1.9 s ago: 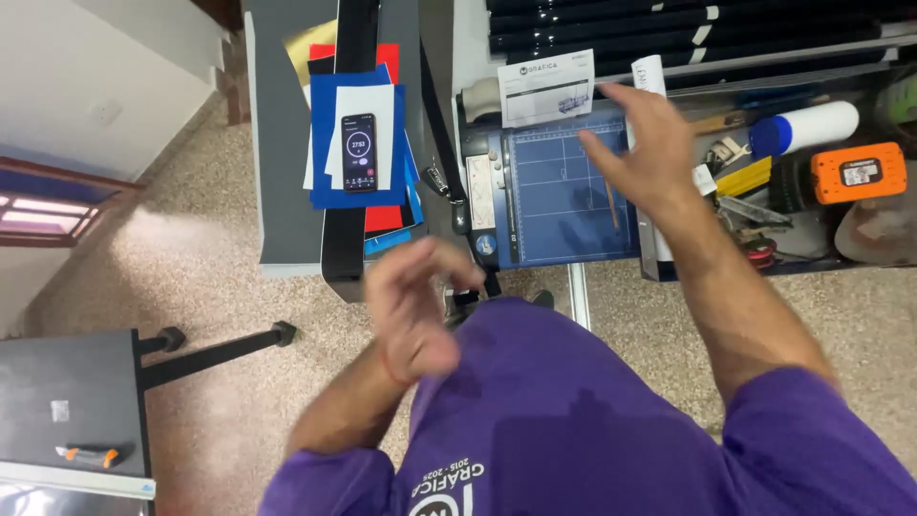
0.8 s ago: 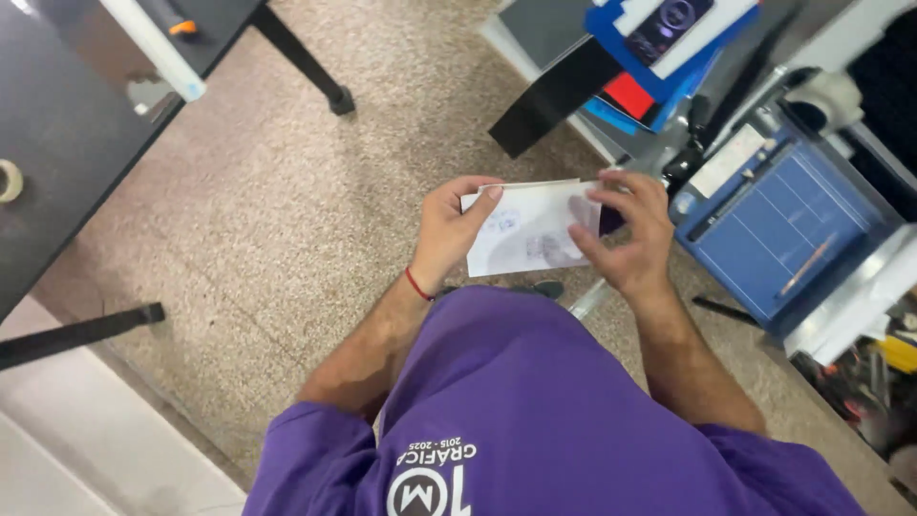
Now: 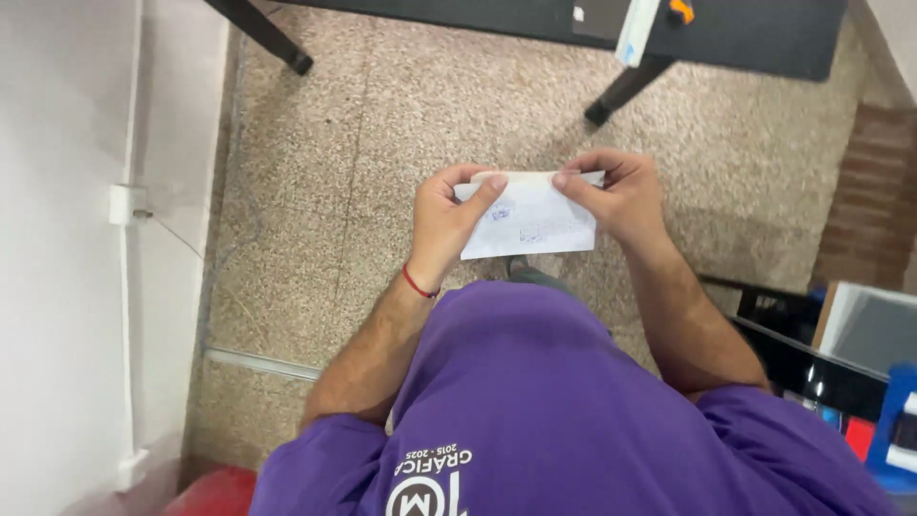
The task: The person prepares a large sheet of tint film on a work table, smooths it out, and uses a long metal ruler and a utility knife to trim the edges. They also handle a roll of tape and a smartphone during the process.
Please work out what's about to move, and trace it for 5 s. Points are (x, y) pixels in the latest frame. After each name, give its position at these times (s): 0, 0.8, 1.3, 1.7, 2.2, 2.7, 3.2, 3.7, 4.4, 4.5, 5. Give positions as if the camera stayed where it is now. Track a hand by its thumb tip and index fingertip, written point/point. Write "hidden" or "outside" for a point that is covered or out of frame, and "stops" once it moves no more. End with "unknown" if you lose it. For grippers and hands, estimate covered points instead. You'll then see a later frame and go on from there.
white printed paper with sketches: (527, 215) (213, 59) outside outside outside outside outside outside hidden hidden hidden
shorter metal ruler with blue sticker: (639, 29) (639, 29) (639, 29) (639, 29) (639, 29) (639, 29) (639, 29) (639, 29) (639, 29) (639, 29) outside
left hand: (502, 177)/(494, 170) (155, 41)/(155, 43) outside outside outside outside outside outside outside outside outside
right hand: (558, 180)/(567, 168) (203, 30)/(204, 18) outside outside outside outside outside outside outside outside (621, 58)/(655, 56)

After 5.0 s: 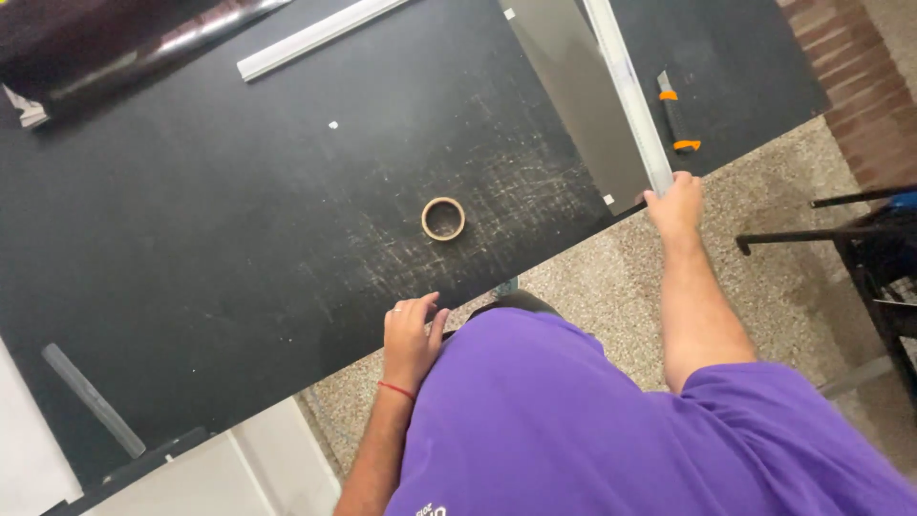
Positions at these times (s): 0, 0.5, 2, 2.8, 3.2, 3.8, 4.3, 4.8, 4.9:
shorter metal ruler with blue sticker: (628, 89) (635, 92) (742, 45) stops
cut strip of tint film: (573, 100) (573, 100) (773, 194) outside outside outside outside stops
left hand: (446, 311)/(439, 296) (507, 261)/(507, 241) (741, 220)/(744, 231) outside outside outside outside stops
right hand: (648, 192)/(677, 175) (647, 212)/(672, 189) (839, 264)/(843, 261) (912, 514)/outside outside outside outside outside outside

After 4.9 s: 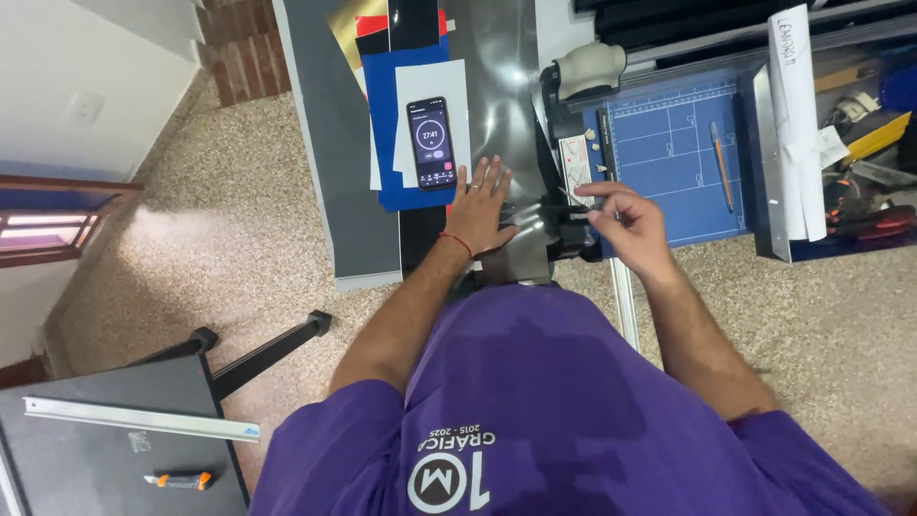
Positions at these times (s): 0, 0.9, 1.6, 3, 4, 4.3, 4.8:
shorter metal ruler with blue sticker: (143, 419) (143, 419) (143, 419) (143, 419) outside outside outside
cut strip of tint film: (502, 126) (522, 151) (522, 151) (522, 151) hidden hidden hidden
smartphone showing a timer: (431, 142) (429, 137) (524, 203) (453, 366) hidden hidden hidden
black car key fob: (573, 215) (537, 236) (620, 218) hidden hidden hidden hidden
left hand: (516, 232)/(510, 173) (452, 164)/(391, 135) (551, 236)/(489, 188) outside outside outside outside
right hand: (587, 214)/(606, 231) (538, 257)/(540, 224) (595, 226)/(609, 197) (340, 463)/(320, 445) outside outside outside

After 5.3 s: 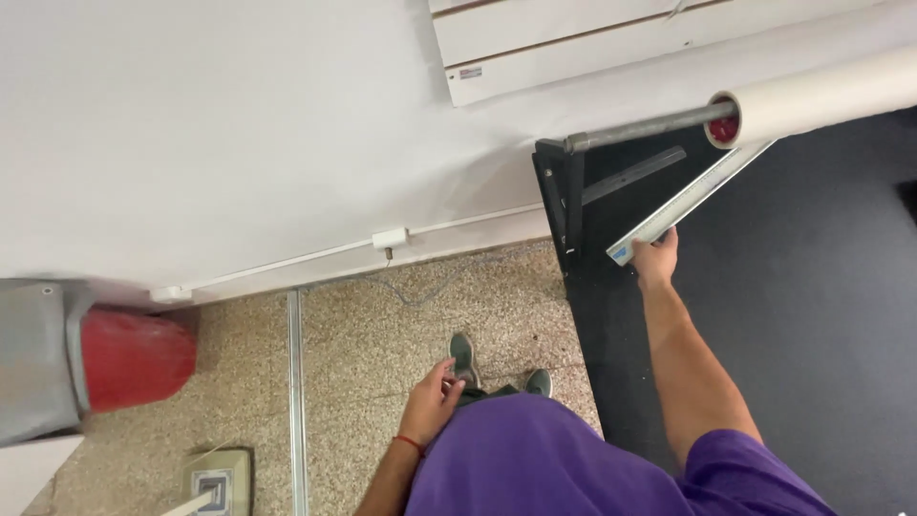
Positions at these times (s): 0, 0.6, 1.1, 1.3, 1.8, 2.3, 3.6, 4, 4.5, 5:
shorter metal ruler with blue sticker: (695, 193) (665, 160) stops
left hand: (462, 383)/(455, 361) (443, 260)/(447, 244) (502, 270)/(510, 271) (519, 296)/(526, 297) (548, 339)/(554, 331) (600, 409)/(608, 404) outside outside outside outside
right hand: (640, 243)/(664, 222) (596, 227)/(603, 217) (725, 513)/outside outside outside outside outside outside outside outside

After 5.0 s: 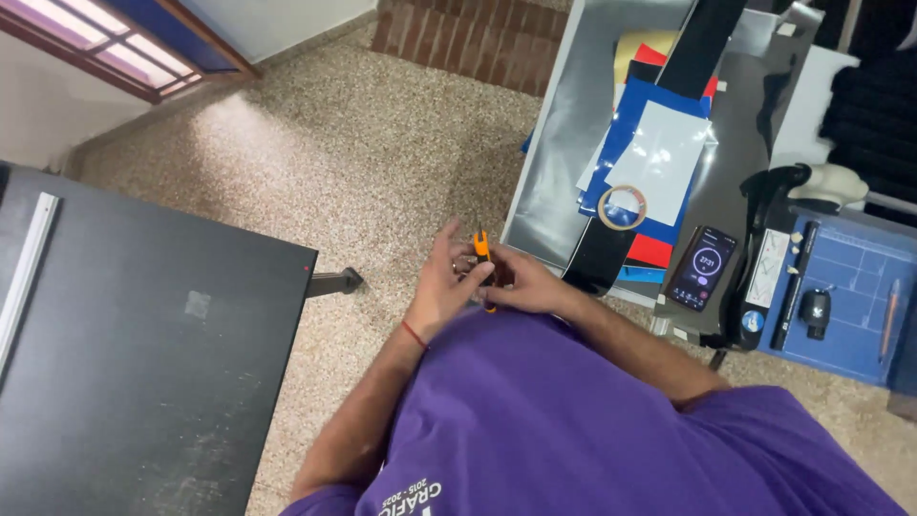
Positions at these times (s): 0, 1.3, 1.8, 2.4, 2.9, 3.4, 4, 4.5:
long metal ruler: (24, 280) (24, 280) (24, 280) (108, 311) (111, 328) (243, 426) (190, 512) (200, 510)
orange and black utility knife: (484, 269) (593, 178) stops
left hand: (488, 265)/(452, 221) outside outside outside outside outside outside outside
right hand: (479, 294)/(472, 252) (344, 318)/(337, 304) (181, 378)/(174, 370) (52, 343)/(25, 329) (58, 372)/(52, 352) (217, 475)/(209, 450) outside outside/(193, 502)

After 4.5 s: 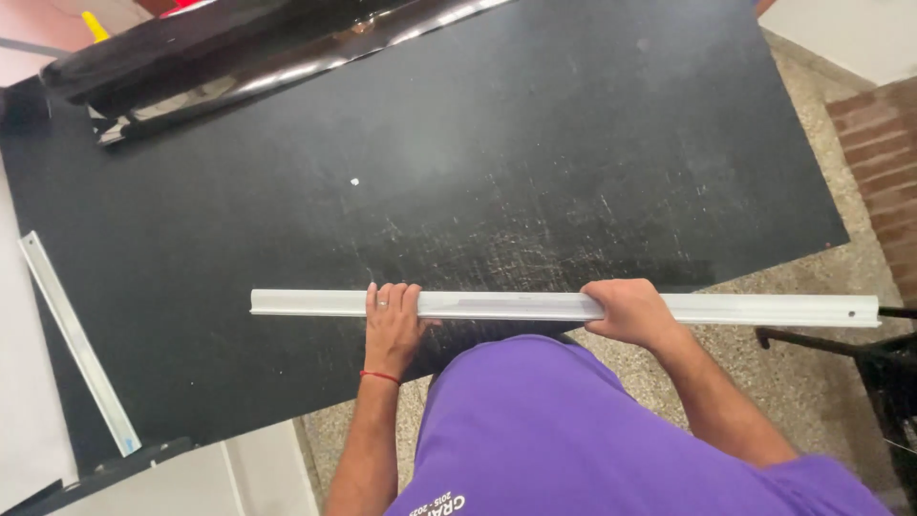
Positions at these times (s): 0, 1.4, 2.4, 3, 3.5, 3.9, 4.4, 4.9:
long metal ruler: (565, 307) outside outside hidden hidden hidden hidden hidden
large rolled sheet of dark tint film: (272, 57) (272, 57) (272, 57) (272, 57) outside outside outside outside
left hand: (442, 318)/(417, 288) (601, 334)/(604, 290) (584, 323)/(562, 289) (311, 209)/(307, 215) (249, 92)/(260, 107) (233, 100)/(237, 103) (203, 77)/(212, 75) (187, 97)/(198, 96)
right hand: (588, 326)/(592, 302) outside outside (616, 99)/(617, 96) outside outside outside outside

